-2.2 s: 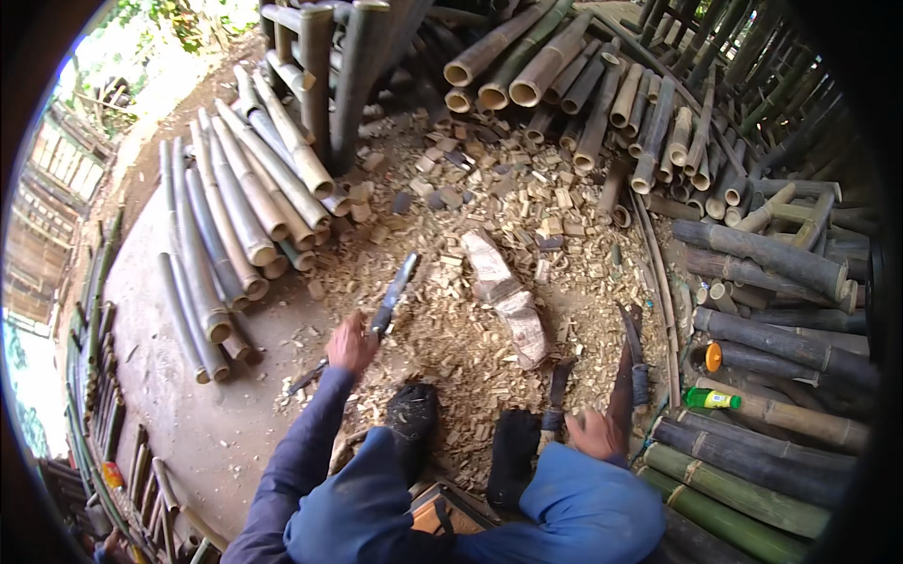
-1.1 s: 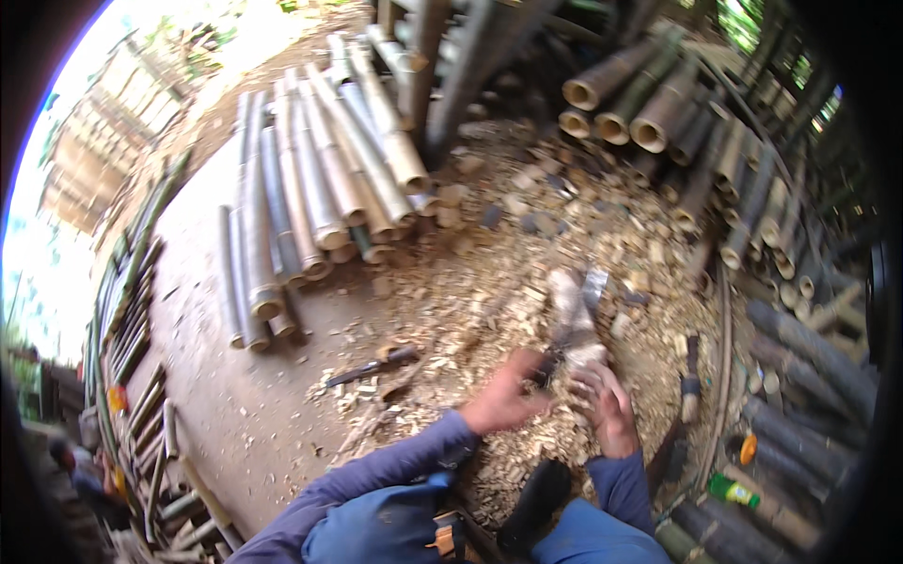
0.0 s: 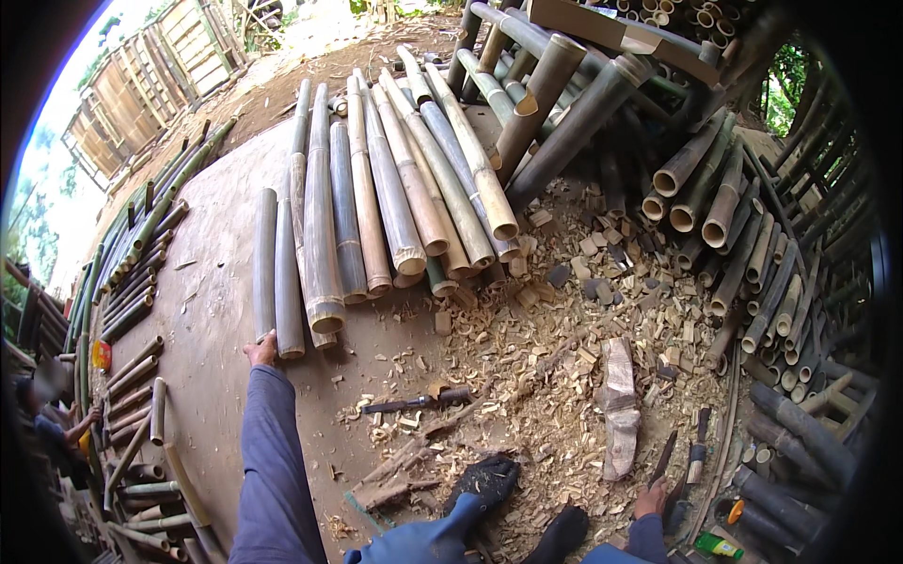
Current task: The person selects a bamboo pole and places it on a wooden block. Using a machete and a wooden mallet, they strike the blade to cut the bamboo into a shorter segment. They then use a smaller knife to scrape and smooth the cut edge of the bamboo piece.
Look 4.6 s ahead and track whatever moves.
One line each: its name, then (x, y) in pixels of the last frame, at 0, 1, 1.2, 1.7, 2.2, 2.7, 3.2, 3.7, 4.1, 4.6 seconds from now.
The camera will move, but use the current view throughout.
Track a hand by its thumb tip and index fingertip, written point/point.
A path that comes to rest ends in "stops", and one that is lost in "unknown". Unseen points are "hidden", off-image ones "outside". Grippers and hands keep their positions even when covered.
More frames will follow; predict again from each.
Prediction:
thick grey-brown bamboo tube: (264, 264) (520, 274) (621, 309) (561, 406) (501, 455) (493, 455) (492, 454) (488, 453) (494, 453) (484, 453)
thick blue-grey bamboo tube: hidden hidden hidden hidden (324, 335) (347, 313) (339, 319) (338, 321) (370, 336) (439, 375)
left hand: (277, 330)/(261, 343) (537, 481)/(535, 431) (532, 490)/(546, 443) (450, 418)/(453, 389) (353, 324)/(350, 323) (330, 293)/(335, 292) (329, 298)/(329, 296) (352, 306)/(328, 314) (395, 373)/(396, 377) (479, 503)/(483, 496)
right hand: (647, 490)/(668, 478) (576, 440)/(599, 370) (574, 444)/(599, 383) (646, 490)/(665, 444) (588, 475)/(580, 437) (587, 472)/(585, 430) (584, 471)/(582, 431) (583, 470)/(582, 430) (576, 471)/(583, 428) (537, 433)/(526, 422)

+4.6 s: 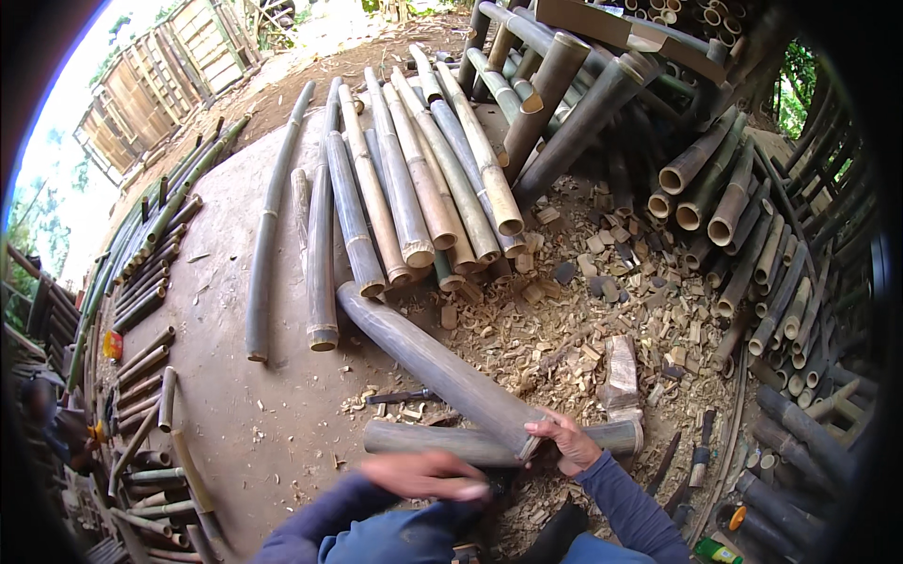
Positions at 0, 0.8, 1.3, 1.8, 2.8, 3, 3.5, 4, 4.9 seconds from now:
thick grey-brown bamboo tube: (477, 446) (477, 446) (477, 446) (477, 446) (500, 340) (500, 299) (498, 301) (502, 300) (493, 290)
thick blue-grey bamboo tube: (437, 367) (511, 391) (530, 380) (529, 363) (525, 330) (525, 330) (525, 330) (525, 330) (565, 431)
long thin grey bamboo pole: (269, 217) (291, 212) (307, 213) stops
left hand: (474, 495)/(479, 489) (295, 324)/(284, 329) (489, 397)/(512, 348) (519, 399)/(520, 363) (499, 368)/(505, 327) (506, 341)/(497, 296) (506, 336)/(505, 284) (509, 332)/(515, 273) (533, 465)/(529, 430)
right hand: (534, 426)/(525, 415) (630, 441)/(627, 425) (640, 438)/(658, 383) (620, 479)/(644, 462) (607, 480)/(630, 465) (605, 479)/(630, 464) (607, 478)/(633, 462) (609, 479)/(632, 466) (601, 474)/(623, 462)

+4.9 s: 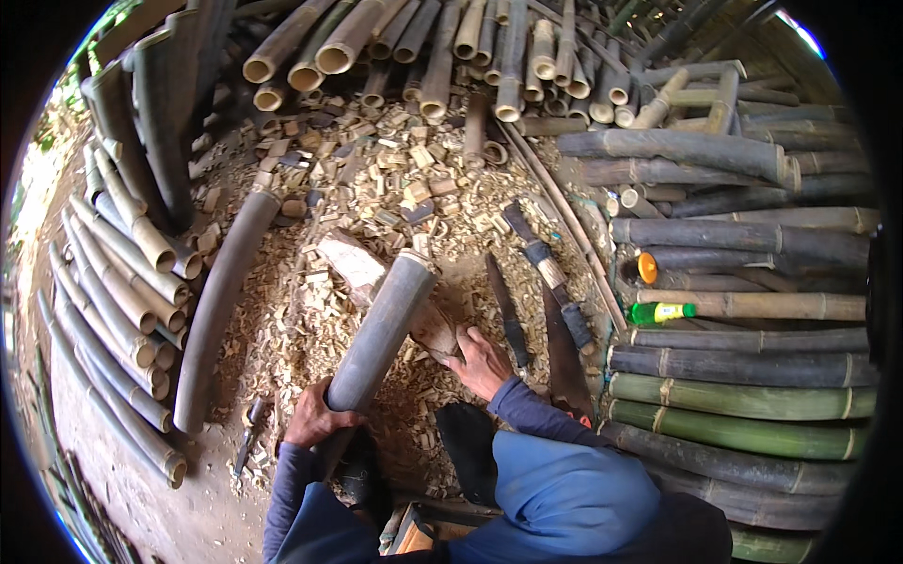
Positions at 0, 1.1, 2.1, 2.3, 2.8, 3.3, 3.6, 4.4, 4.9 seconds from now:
curved knife with blue-wrapped handle: (570, 310) (394, 326) (519, 243) (580, 281) (577, 322) stops
thick blue-grey bamboo tube: (367, 360) (356, 366) (349, 370) (353, 364) (326, 301) (346, 330) (389, 355) (413, 379) (424, 386)
wooden block: (378, 289) (378, 289) (378, 289) (378, 289) (378, 289) (382, 291) (378, 281) (347, 291) (367, 290)
left hand: (357, 420)/(337, 388) (361, 408)/(327, 395) (357, 407)/(318, 390) (359, 406)/(326, 375) (328, 300)/(336, 282) (357, 358)/(353, 324) (411, 399)/(383, 354) (333, 334)/(316, 285) (322, 328)/(326, 285)
right hand: (448, 359)/(461, 328) (433, 362)/(438, 337) (519, 233)/(513, 250) (576, 283)/(586, 291) (571, 319)/(592, 307) (425, 333)/(443, 287) (444, 280)/(424, 233) (397, 379)/(420, 327) (409, 392)/(428, 345)

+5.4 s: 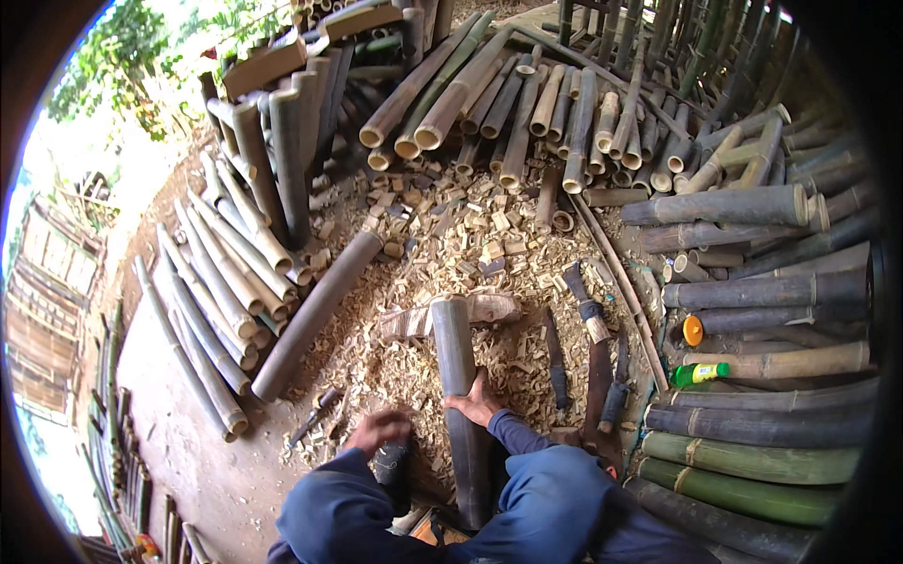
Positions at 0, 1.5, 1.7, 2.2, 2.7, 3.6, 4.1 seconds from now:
thick blue-grey bamboo tube: (463, 406) (462, 397) (463, 398) (461, 382) stops
left hand: (403, 427)/(406, 416) (481, 317)/(468, 301) (480, 315)/(467, 301) (478, 313)/(467, 304) (438, 275)/(437, 279) (206, 312)/(205, 311) (255, 367)/(239, 377)
right hand: (442, 403)/(472, 368) (518, 528)/(536, 531) (500, 535)/(517, 537) (497, 536)/(512, 538) (500, 523)/(505, 524) (583, 378)/(596, 365) (546, 402)/(556, 388)

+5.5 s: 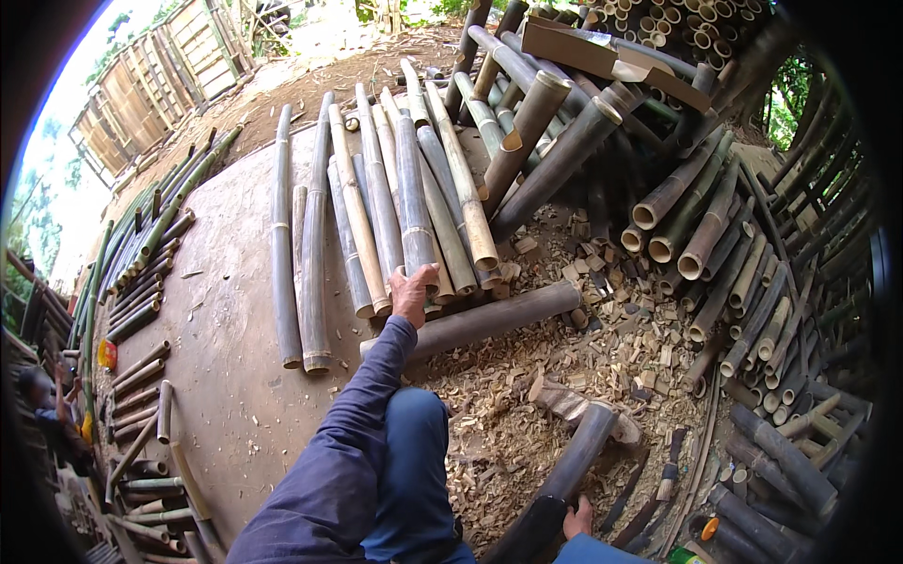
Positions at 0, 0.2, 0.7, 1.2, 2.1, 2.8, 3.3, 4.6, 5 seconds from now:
machete with dark handle: (625, 491) (625, 491) (625, 491) (625, 491) (625, 491) (625, 491) (630, 483) hidden (656, 442)
short blue-grey bamboo pole: (413, 202) (414, 199) (434, 209) stops
purplish bamboo pole with pale node ring: (444, 183) (444, 183) (444, 183) (463, 191) (555, 356) (678, 398) (621, 408) (741, 457) (721, 484)
left hand: (432, 264)/(420, 262) (437, 259)/(424, 260) (466, 272)/(438, 249) (487, 274)/(472, 237) (498, 462)/(489, 419) (576, 417)/(587, 364) (572, 429)/(568, 397) (681, 497)/(714, 441) (730, 498)/(752, 463)
right hand: (568, 508)/(579, 497) (570, 509)/(581, 497) (569, 509)/(582, 499) (565, 509)/(576, 502) (535, 409)/(511, 396) (675, 450)/(662, 448) (620, 493)/(629, 497) (619, 493)/(611, 488) (620, 475)/(620, 471)

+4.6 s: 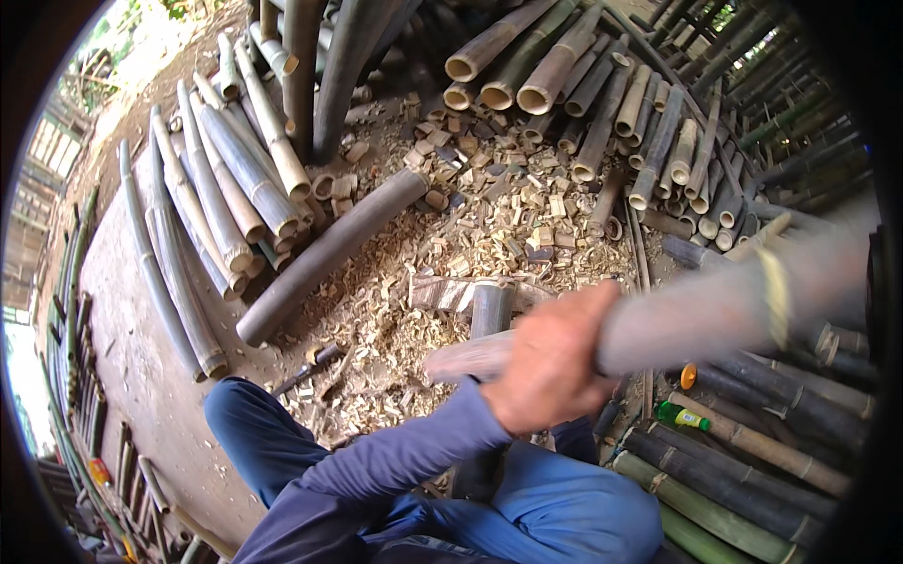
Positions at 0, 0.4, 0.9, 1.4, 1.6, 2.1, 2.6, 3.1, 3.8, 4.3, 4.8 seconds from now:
machete with dark handle: hidden (568, 305) (549, 293) (576, 383) (573, 379) (567, 371) (546, 341) (466, 266) (470, 275) stops
purplish bamboo pole with pale node ring: (649, 327) (640, 348) (618, 326) (624, 336) (628, 322) (484, 270) (415, 229) stops
wooden club mallet: hidden hidden hidden hidden hidden hidden hidden (556, 446) (601, 396) (606, 308) (550, 268)
left hand: (606, 375)/(621, 295) (674, 369)/(689, 317) (666, 341)/(676, 291) (663, 365)/(681, 315) (656, 357)/(678, 296) (450, 343)/(434, 307) (499, 374)/(503, 317) (437, 285)/(427, 278) (451, 276)/(416, 268) (447, 281)/(419, 269) (447, 289)/(414, 275)
right hand: (552, 373)/(543, 369) (542, 354)/(542, 349) (542, 346)/(548, 337) (559, 317)/(568, 310) (554, 323)/(566, 317) (571, 366)/(556, 378) (545, 351)/(537, 334) (568, 463)/(573, 449) (584, 446)/(574, 434) (611, 370)/(602, 331) (564, 318)/(574, 281)

